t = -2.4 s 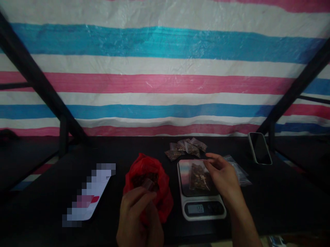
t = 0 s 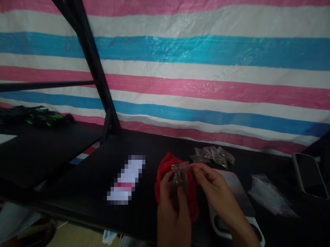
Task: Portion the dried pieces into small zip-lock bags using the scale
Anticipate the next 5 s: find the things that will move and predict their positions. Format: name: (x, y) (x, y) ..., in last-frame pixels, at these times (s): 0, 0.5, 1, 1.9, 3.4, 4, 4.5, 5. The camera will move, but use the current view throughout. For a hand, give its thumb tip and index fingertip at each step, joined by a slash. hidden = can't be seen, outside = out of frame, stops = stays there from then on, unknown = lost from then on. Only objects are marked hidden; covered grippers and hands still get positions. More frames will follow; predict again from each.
small zip-lock bag of dried pieces: (180, 176) (201, 172) (226, 187) (224, 186) (186, 187) (187, 189) (191, 191) (212, 172)
left hand: (177, 184)/(172, 171) (176, 184)/(180, 176) (170, 187)/(179, 185) (167, 191)/(173, 190) (185, 179)/(186, 183) (188, 181)/(191, 185) (188, 183)/(190, 186) (181, 196)/(187, 183)
right hand: (191, 166)/(185, 169) (214, 166)/(210, 168) (245, 171)/(239, 170) (233, 171)/(226, 169) (195, 179)/(196, 167) (192, 180)/(193, 166) (188, 182)/(192, 171) (222, 160)/(227, 156)

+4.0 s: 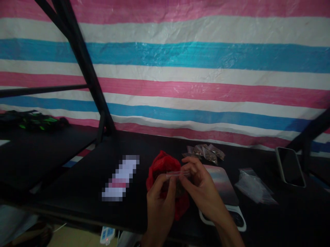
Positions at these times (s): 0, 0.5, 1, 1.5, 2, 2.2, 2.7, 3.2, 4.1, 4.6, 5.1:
small zip-lock bag of dried pieces: (176, 184) (180, 185) (199, 167) (228, 160) stops
small clear zip-lock bag: hidden hidden hidden hidden (256, 176) (240, 170) (190, 168) (170, 174) (146, 184) (141, 185) (155, 177)
small clear plastic scoop cup: (168, 180) (168, 180) (168, 180) (168, 180) (168, 180) (168, 180) hidden hidden (175, 171) (178, 171) (171, 170)
left hand: (175, 176)/(179, 180) (176, 178)/(178, 180) (169, 189)/(174, 178) (155, 191)/(163, 185) (168, 195)/(175, 192) (200, 205)/(196, 193) (181, 177)/(181, 179) (165, 185)/(169, 189) (147, 181)/(144, 171) (146, 180)/(139, 176) (160, 174)/(152, 170)
right hand: (179, 174)/(181, 162) (175, 176)/(179, 167) (206, 155)/(211, 152) (243, 159)/(241, 159) (262, 172)/(262, 170) (240, 166)/(239, 163) (203, 160)/(201, 158) (177, 170)/(172, 171) (167, 172)/(163, 173) (173, 174)/(172, 171) (171, 171)/(173, 172)

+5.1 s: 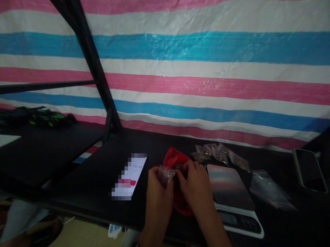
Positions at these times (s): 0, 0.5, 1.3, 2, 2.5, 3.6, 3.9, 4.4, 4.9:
small clear zip-lock bag: (165, 176) (163, 175) (157, 174) (173, 179) (171, 181) (151, 186) (166, 192) (158, 184) (168, 183)
small clear plastic scoop cup: (179, 169) (180, 172) (180, 178) (187, 169) (177, 169) (185, 176) (183, 182) (174, 182) (183, 169)
left hand: (171, 174)/(162, 169) (170, 173)/(161, 169) (167, 170)/(157, 168) (171, 180)/(171, 166) (172, 180)/(172, 166) (159, 178)/(153, 178) (172, 199)/(168, 186) (166, 190)/(161, 181) (171, 177)/(169, 172)
right hand: (181, 170)/(183, 171) (189, 176)/(186, 170) (182, 181)/(179, 178) (193, 171)/(192, 170) (184, 178)/(179, 171) (187, 182)/(180, 176) (186, 186)/(181, 182) (179, 184)/(176, 185) (187, 169)/(183, 167)

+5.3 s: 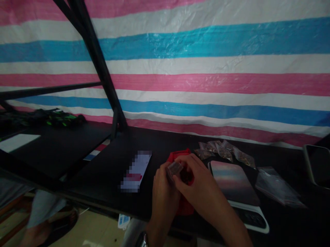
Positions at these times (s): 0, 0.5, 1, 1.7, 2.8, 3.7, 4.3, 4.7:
small clear zip-lock bag: (171, 175) (158, 175) (153, 184) (160, 177) (157, 174) (167, 178) (167, 174) (164, 175)
small clear plastic scoop cup: (176, 167) (186, 166) (189, 174) (187, 171) (180, 169) (178, 164) (170, 170) (167, 172)
red plastic bag of dried pieces: (183, 181) (183, 181) (181, 177) (181, 176) (180, 175) stops
left hand: (178, 172)/(174, 166) (166, 170)/(160, 168) (172, 181)/(154, 172) (172, 178)/(165, 167) (169, 172)/(157, 160) (178, 176)/(171, 166) (175, 179)/(168, 165) (175, 178)/(165, 166)
right hand: (179, 175)/(173, 165) (189, 170)/(184, 163) (193, 179)/(186, 173) (188, 170)/(186, 166) (182, 171)/(180, 169) (183, 167)/(181, 162) (179, 178)/(169, 172) (172, 180)/(163, 171)

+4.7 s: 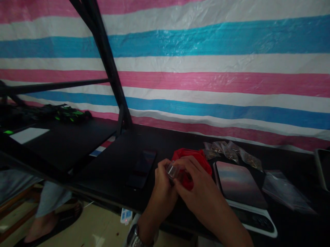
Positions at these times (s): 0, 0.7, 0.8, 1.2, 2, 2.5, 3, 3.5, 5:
small clear zip-lock bag: (170, 174) (173, 173) (173, 173) (165, 167) (164, 164) (176, 168) (172, 165) (170, 166) (196, 164)
small clear plastic scoop cup: (173, 170) (177, 163) (177, 163) (199, 160) (186, 166) (183, 159) (191, 154) hidden hidden
left hand: (180, 177)/(171, 164) (177, 175)/(176, 158) (177, 174)/(175, 158) (171, 164)/(163, 154) (170, 158)/(165, 155) (177, 171)/(175, 155) (174, 167)/(169, 151) (178, 173)/(161, 150) (204, 178)/(183, 159)
right hand: (179, 178)/(170, 169) (181, 169)/(174, 159) (180, 169)/(173, 159) (196, 162)/(197, 155) (187, 163)/(183, 163) (186, 164)/(185, 155) (190, 159)/(191, 154) (179, 171)/(176, 170) (215, 157)/(213, 166)

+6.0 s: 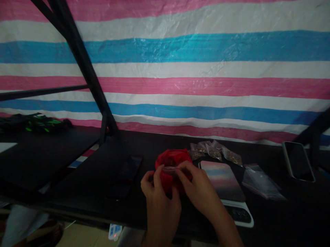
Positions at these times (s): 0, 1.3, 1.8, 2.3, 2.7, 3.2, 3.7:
small clear zip-lock bag: (170, 176) (219, 179) (219, 179) (217, 177) (166, 188) (160, 199) (145, 186)
small clear plastic scoop cup: hidden (179, 170) (179, 170) (179, 170) (179, 171) (179, 172) (171, 174)
right hand: (176, 169)/(173, 174) (234, 159)/(228, 160) (226, 161)/(221, 159) (220, 163)/(219, 167) (171, 183)/(167, 181) (178, 173)/(176, 169) (173, 176)/(169, 173)

